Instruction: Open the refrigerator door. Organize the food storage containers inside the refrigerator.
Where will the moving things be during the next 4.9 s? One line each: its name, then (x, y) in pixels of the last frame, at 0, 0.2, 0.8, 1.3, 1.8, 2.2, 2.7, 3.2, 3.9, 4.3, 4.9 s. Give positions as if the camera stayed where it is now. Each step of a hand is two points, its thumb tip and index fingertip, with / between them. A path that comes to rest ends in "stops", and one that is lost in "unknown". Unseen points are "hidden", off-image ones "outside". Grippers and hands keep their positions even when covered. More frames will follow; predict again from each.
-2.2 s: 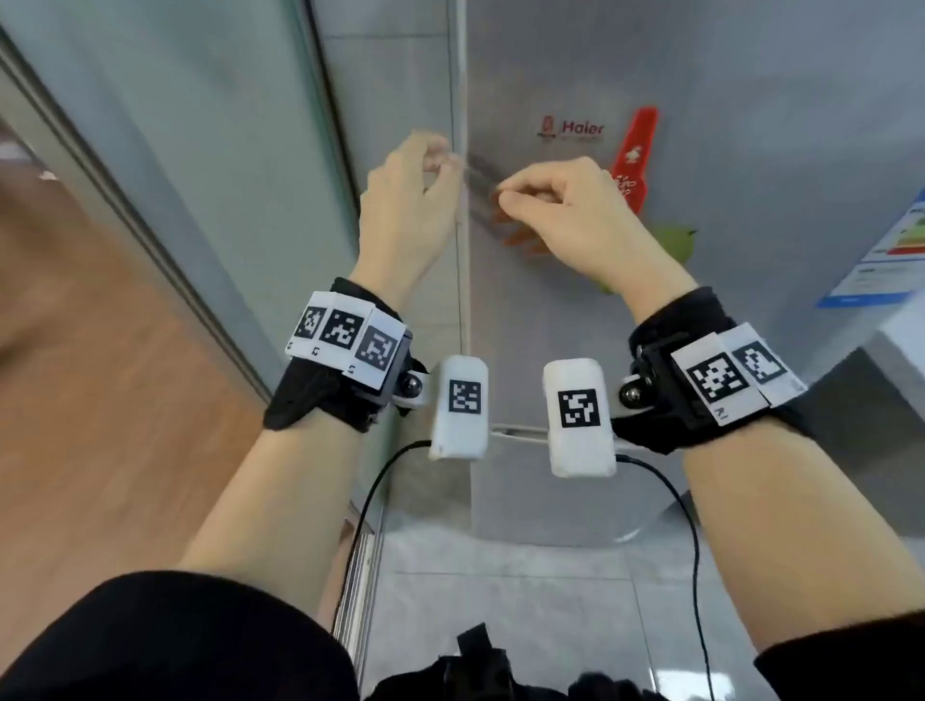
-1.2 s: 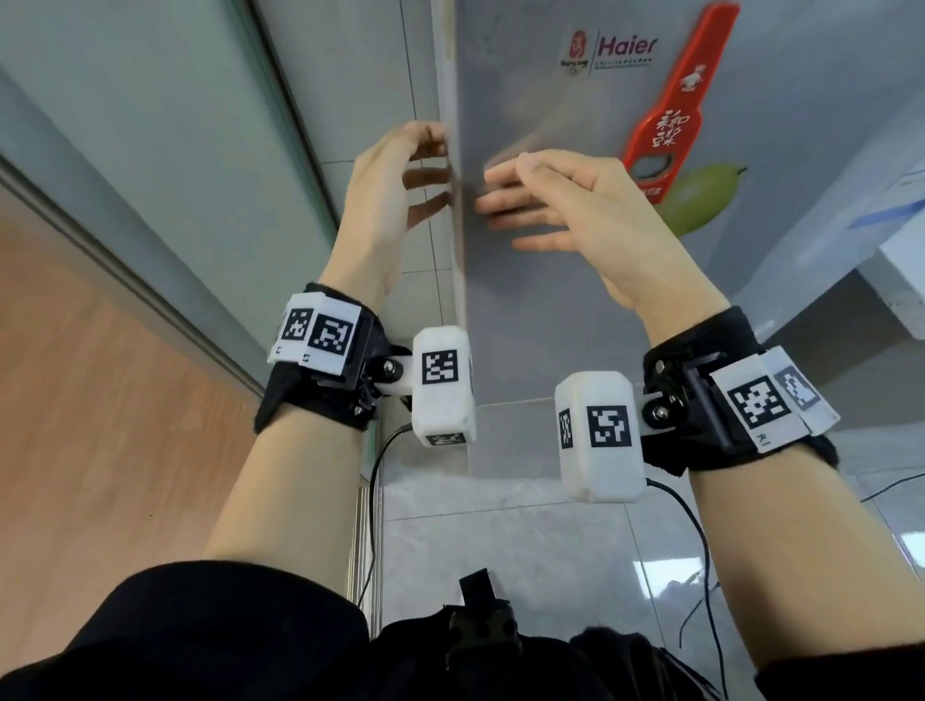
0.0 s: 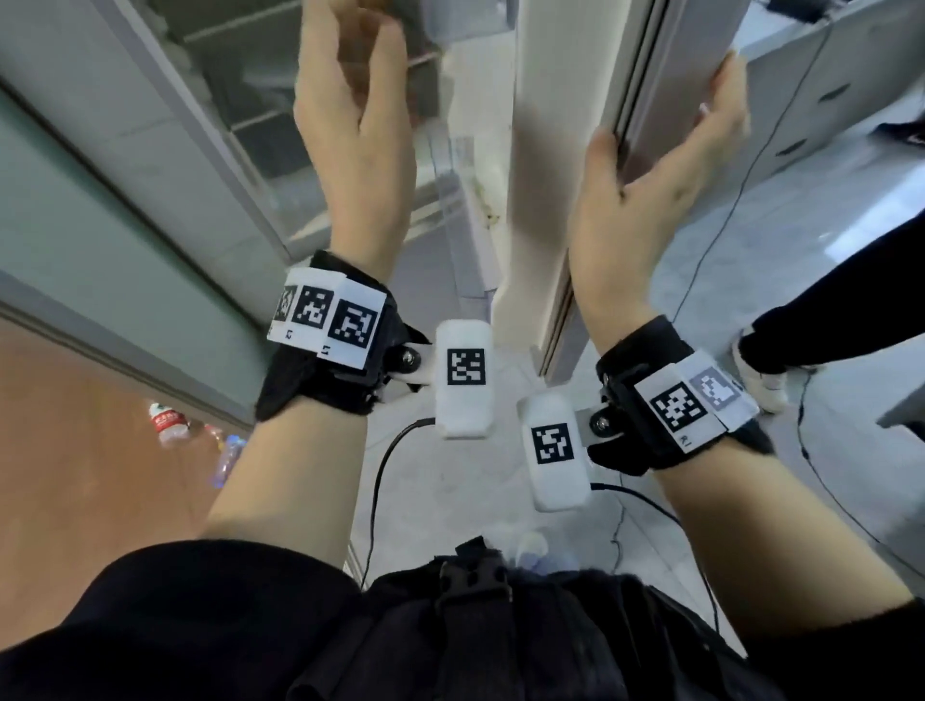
gray refrigerator door: (593, 130) (628, 149) (656, 122) (655, 98) (695, 64) (647, 98) stops
lidded plastic container with green food: hidden hidden hidden hidden hidden hidden hidden outside outside outside (387, 36)
left hand: (386, 44)/(397, 32) (519, 28)/(523, 21) outside outside outside outside (303, 27)/(316, 22) outside outside outside (366, 43)/(377, 65)
right hand: (604, 146)/(711, 85) (653, 176)/(793, 113) (792, 82)/(889, 35) (867, 15)/outside outside outside/(543, 2) (354, 26)/(346, 33) outside outside outside (417, 58)/(420, 64)

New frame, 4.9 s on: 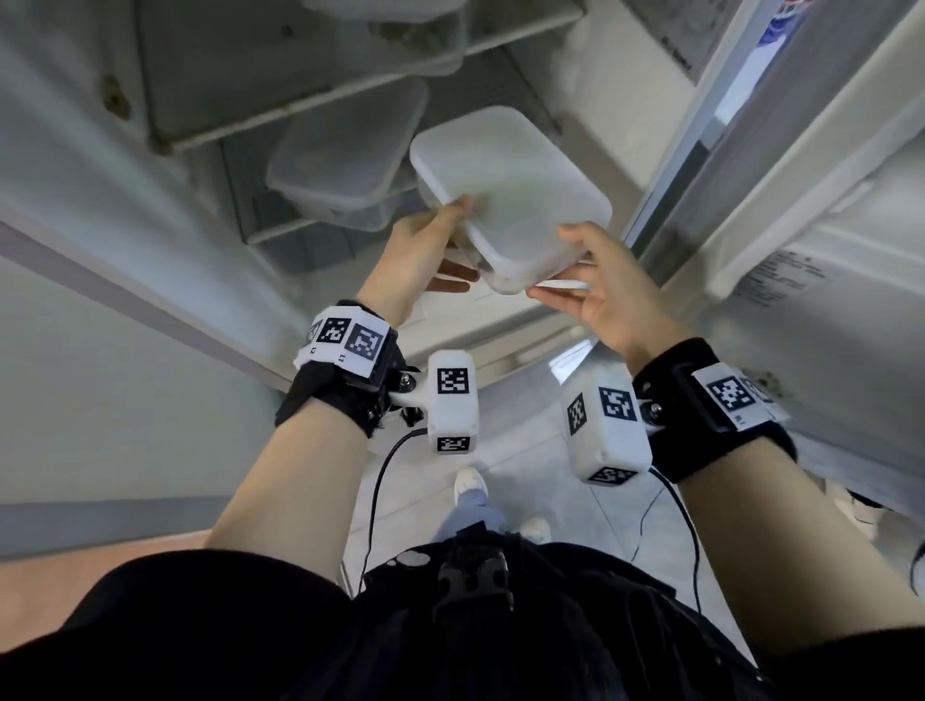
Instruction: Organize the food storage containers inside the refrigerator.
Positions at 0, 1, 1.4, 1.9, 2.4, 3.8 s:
lidded plastic container with green food: (509, 195) (507, 98) (509, 97) (486, 94) stops
lidded plastic container with dark food: (397, 22) (397, 22) (397, 22) (397, 22) outside outside
left hand: (469, 195)/(481, 225) (489, 140)/(471, 104) (461, 134)/(452, 103) outside outside (329, 203)/(329, 184)
right hand: (554, 230)/(553, 234) (528, 116)/(524, 135) (517, 127)/(512, 164) outside outside (348, 188)/(361, 216)

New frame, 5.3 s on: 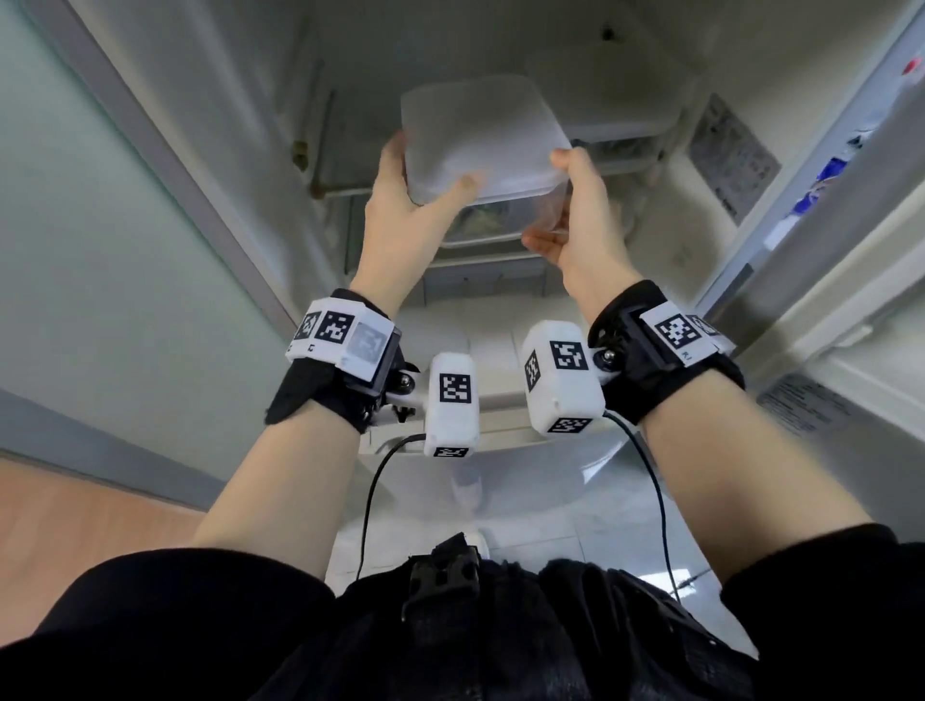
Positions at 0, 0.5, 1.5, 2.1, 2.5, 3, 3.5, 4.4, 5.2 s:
lidded plastic container with dark food: (607, 101) (607, 101) (607, 101) (597, 87) (595, 84) (585, 86) (594, 107) stops
lidded plastic container with pale food: (484, 152) (477, 115) (479, 109) (481, 98) (479, 91) (477, 93) (470, 102) stops
left hand: (473, 172)/(417, 133) (475, 175)/(451, 131) (489, 159)/(471, 109) (493, 144)/(493, 122) (487, 139)/(489, 118) (490, 138)/(489, 120) (522, 139)/(526, 140) (564, 238)/(573, 221) (564, 226)/(585, 208)
right hand: (547, 157)/(545, 187) (524, 130)/(518, 156) (585, 148)/(581, 139) (602, 135)/(587, 107) (599, 136)/(584, 111) (594, 132)/(580, 112) (616, 172)/(605, 154) (610, 250)/(602, 223) (625, 264)/(615, 238)

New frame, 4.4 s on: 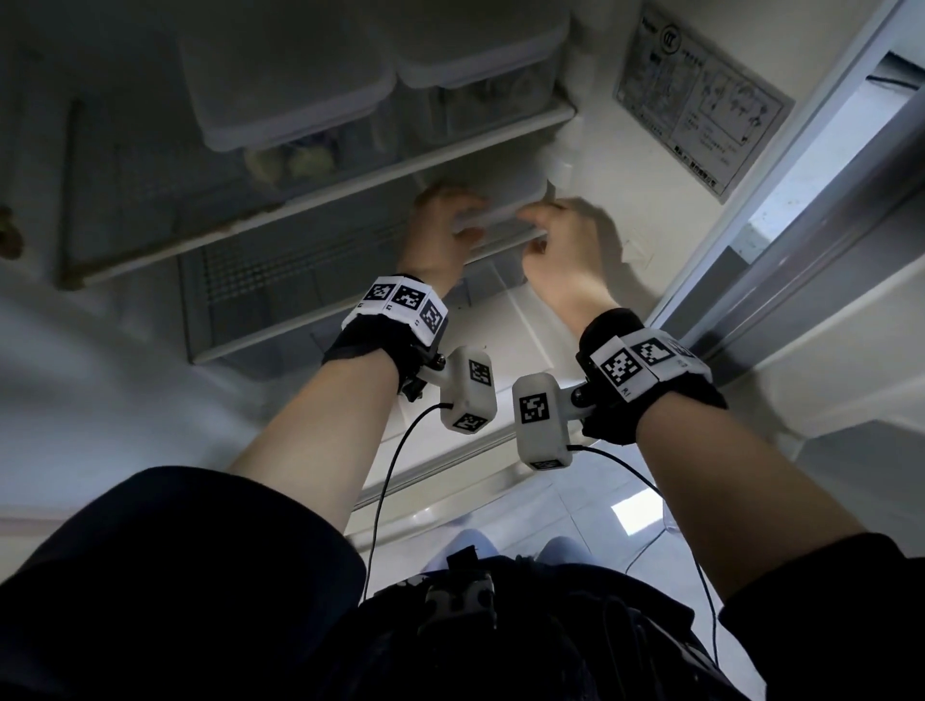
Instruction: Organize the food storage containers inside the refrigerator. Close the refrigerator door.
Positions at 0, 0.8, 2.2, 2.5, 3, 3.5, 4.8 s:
gray refrigerator door: (846, 340) (846, 340) outside outside outside outside outside
lidded plastic container with green food: (491, 195) (481, 185) (580, 222) (580, 222) hidden hidden hidden
left hand: (477, 238)/(483, 212) (472, 231)/(494, 197) outside outside outside unknown
right hand: (540, 245)/(521, 208) (567, 266)/(544, 231) outside outside outside unknown

